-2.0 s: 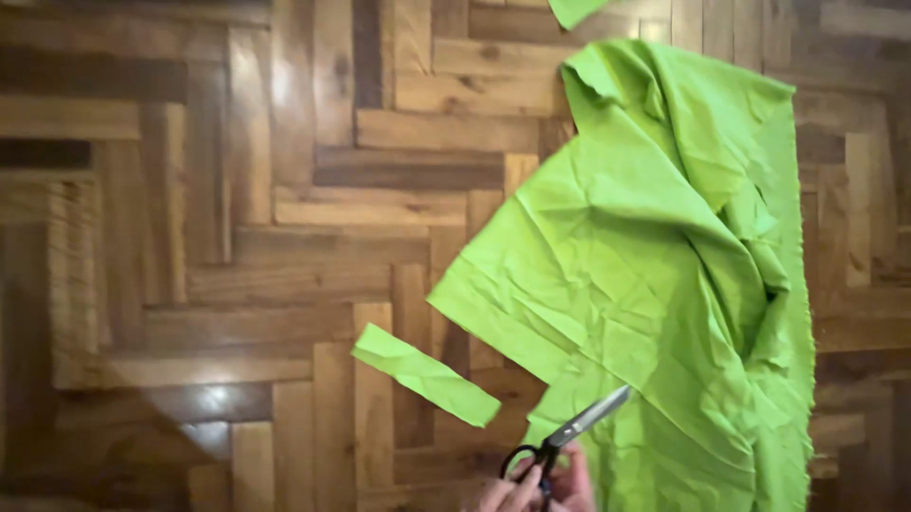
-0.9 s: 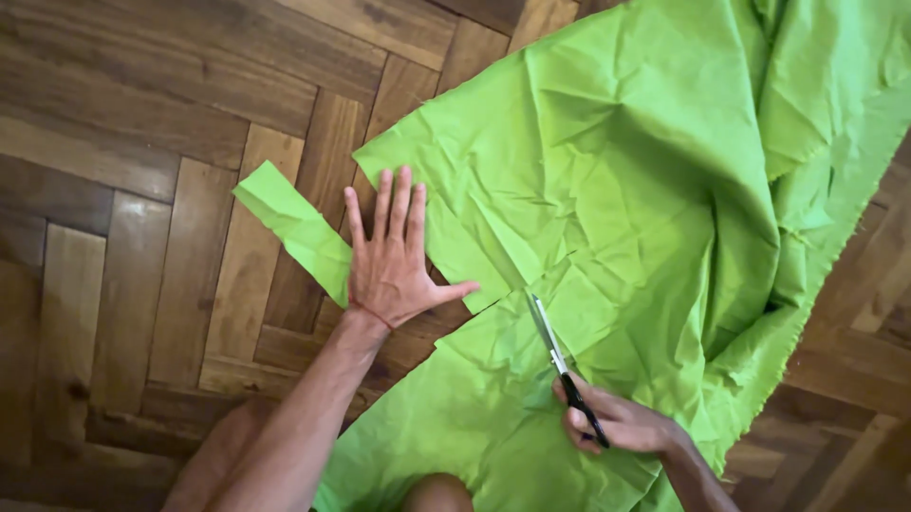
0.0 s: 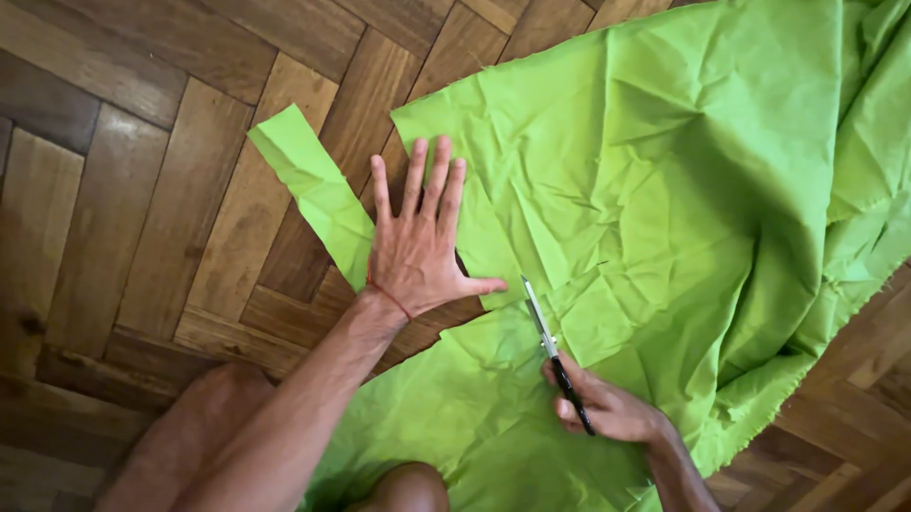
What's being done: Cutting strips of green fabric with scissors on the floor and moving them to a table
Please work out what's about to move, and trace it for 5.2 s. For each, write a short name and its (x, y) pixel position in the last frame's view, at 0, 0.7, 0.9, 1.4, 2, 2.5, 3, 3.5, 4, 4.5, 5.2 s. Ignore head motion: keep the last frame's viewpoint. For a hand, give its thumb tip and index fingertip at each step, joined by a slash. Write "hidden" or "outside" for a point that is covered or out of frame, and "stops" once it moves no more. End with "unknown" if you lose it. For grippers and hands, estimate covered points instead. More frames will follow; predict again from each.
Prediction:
black-handled scissors: (552, 356) (549, 351) (548, 346) (544, 339) (540, 329) (537, 310) (531, 294) (526, 275) (520, 262) (513, 243) (499, 217)
left hand: (507, 290)/(459, 157) (507, 290)/(457, 156) (507, 291)/(456, 155) (505, 291)/(456, 156) (502, 291)/(456, 156) (503, 292)/(452, 155) (500, 290)/(452, 152) (495, 276)/(449, 150) stops
right hand: (557, 408)/(538, 370) (555, 405)/(544, 388) (551, 399)/(543, 383) (545, 393)/(536, 375) (543, 387)/(533, 367) (543, 367)/(532, 346) (535, 352)/(528, 334) (537, 335)/(516, 310) (529, 324)/(512, 303) (523, 302)/(514, 290) (510, 275)/(500, 266)

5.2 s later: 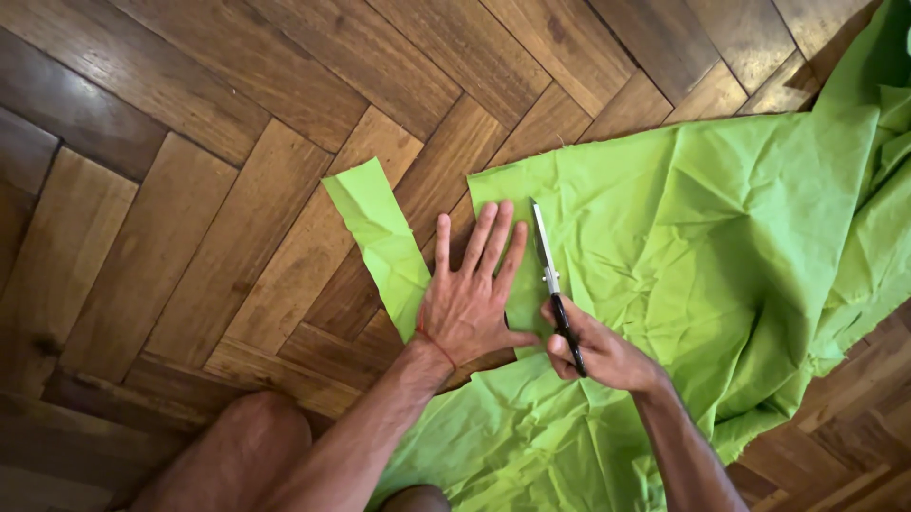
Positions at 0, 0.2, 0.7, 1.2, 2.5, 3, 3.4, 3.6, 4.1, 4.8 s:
black-handled scissors: (554, 289) (551, 280) (549, 264) (547, 245) (609, 177) (609, 177) (609, 177) (609, 177) (554, 51) outside
green fabric strip: hidden hidden (513, 263) (513, 263) (330, 221) (355, 257) (512, 358) (556, 305) (527, 267) (585, 303)
left hand: (539, 340)/(525, 224) (536, 337)/(525, 223) (538, 334)/(529, 224) (538, 340)/(528, 227) (261, 157)/(246, 120) (245, 186)/(242, 166) (447, 344)/(446, 322) (538, 260)/(531, 244) (525, 42)/(560, 39) (553, 274)/(565, 253)
right hand: (554, 343)/(541, 330) (554, 339)/(535, 317) (547, 320)/(539, 311) (547, 302)/(536, 290) (377, 308)/(406, 304) (425, 362)/(443, 343) (556, 385)/(555, 367) (594, 356)/(595, 338) (555, 331)/(557, 313) (611, 369)/(612, 357)

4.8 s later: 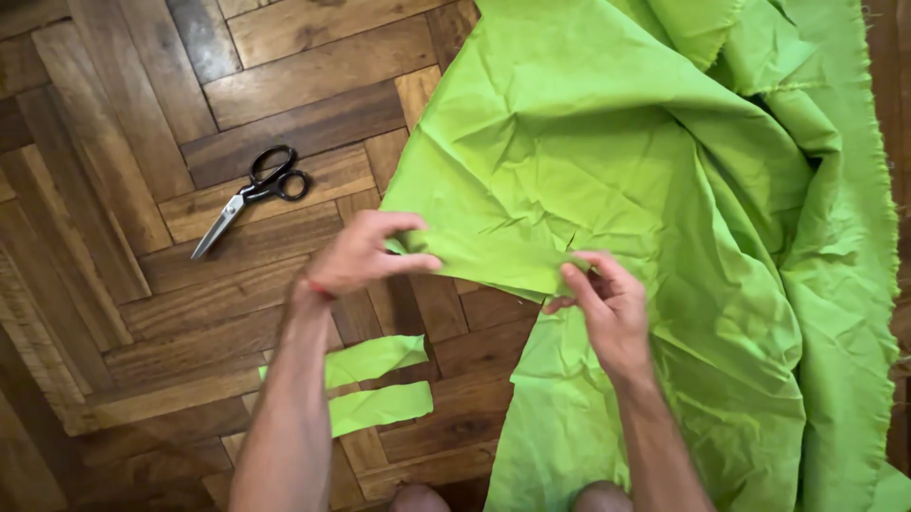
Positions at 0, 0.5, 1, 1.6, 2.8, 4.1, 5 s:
black-handled scissors: (246, 195) (246, 195) (246, 195) (246, 195) (246, 195) (639, 275) (623, 294)
green fabric strip: (484, 259) (468, 248) (466, 243) (465, 245) stops
left hand: (436, 271)/(437, 250) (399, 220)/(381, 210) (397, 216)/(378, 210) (395, 212)/(376, 206) (487, 265)/(424, 205) (516, 264)/(422, 205) (523, 270)/(426, 204)
right hand: (567, 269)/(563, 260) (537, 274)/(550, 276) (536, 284)/(553, 279) (536, 282)/(554, 264) (486, 284)/(481, 267) (667, 317)/(654, 319) (653, 326)/(656, 329)

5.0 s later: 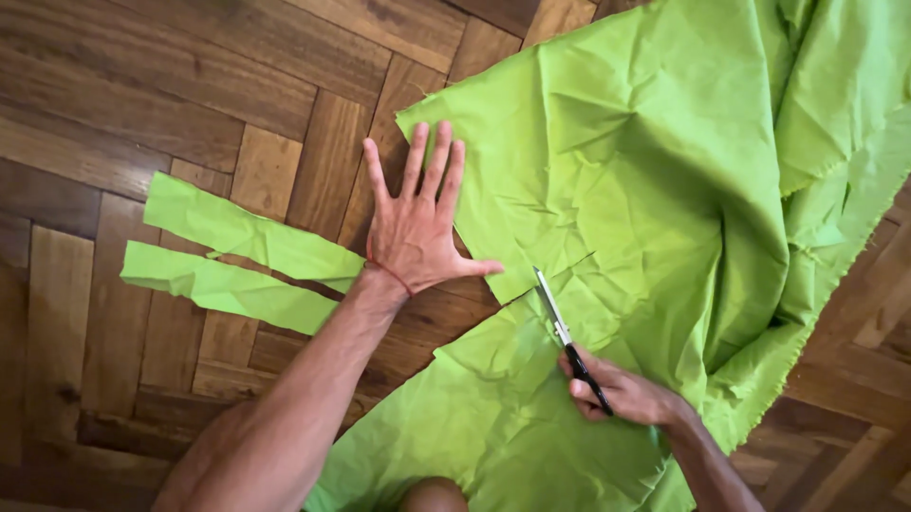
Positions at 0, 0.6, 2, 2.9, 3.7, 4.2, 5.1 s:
black-handled scissors: (567, 341) (570, 341) (556, 308) (541, 277) (525, 250) (513, 228) (494, 202)
right hand: (574, 384)/(566, 383) (579, 384)/(569, 377) (563, 357)/(557, 347) (551, 327)/(544, 315) (539, 305)/(536, 300) (527, 285)/(522, 281) (508, 258)/(507, 258)

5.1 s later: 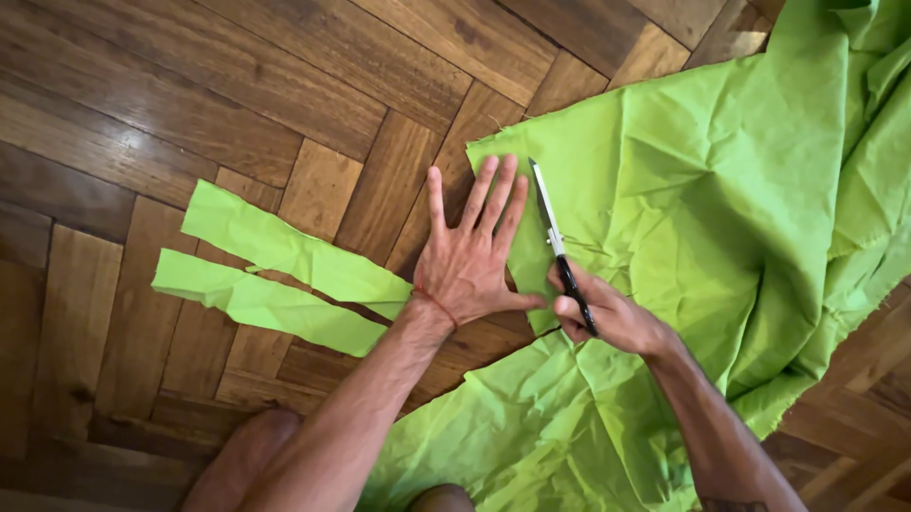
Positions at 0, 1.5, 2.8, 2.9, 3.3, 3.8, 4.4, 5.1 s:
black-handled scissors: (558, 252) (552, 160) outside stops
green fabric strip: (524, 245) (524, 245) (382, 283) (333, 293) (302, 262) (313, 267) (246, 305) (235, 309)
green fabric strip: (295, 252) (295, 252) (295, 252) (295, 252) (295, 252) (314, 272) (260, 303) (256, 295)
green fabric strip: hidden (522, 251) (369, 299) (317, 311) (287, 274) (300, 279) (237, 314) (228, 317)
left hand: (553, 303)/(527, 178) (546, 297)/(521, 180) (306, 286)/(309, 250) (226, 283)/(216, 245) (197, 248)/(136, 183) (187, 266)/(173, 237) (131, 286)/(110, 277) (147, 322)/(145, 314)
right hand: (559, 306)/(552, 302) (533, 230)/(537, 189) (435, 336)/(444, 305) (374, 361)/(385, 317) (339, 313)/(374, 262) (350, 338)/(378, 313) (324, 344)/(349, 320) (284, 360)/(295, 301)

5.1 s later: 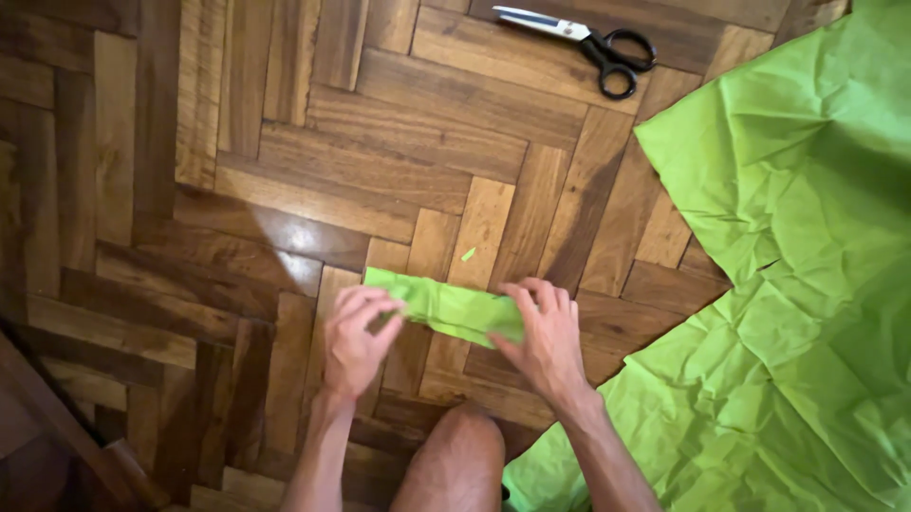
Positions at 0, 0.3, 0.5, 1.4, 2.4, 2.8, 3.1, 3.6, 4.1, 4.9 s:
green fabric strip: (453, 307) (519, 287) (566, 241) (650, 240) (717, 195) (725, 191) stops
green fabric strip: (448, 313) (564, 265) stops
green fabric strip: (453, 310) (502, 294) (529, 238) (575, 197) stops
left hand: (405, 318)/(406, 310) (517, 302)/(506, 290) (507, 210)/(502, 189) (621, 177)/(616, 166) (679, 127)/(668, 115) (657, 123)/(664, 102) (754, 219)/(727, 145) (749, 234)/(710, 132) (755, 235)/(708, 130) (726, 225)/(695, 152)
right hand: (492, 343)/(497, 290) (509, 321)/(526, 283) (568, 234)/(576, 226) (658, 301)/(662, 264) (734, 265)/(756, 271) (743, 263)/(784, 263) (738, 273)/(740, 255) (757, 248)/(757, 228) (816, 38)/outside (648, 49)/(650, 27)

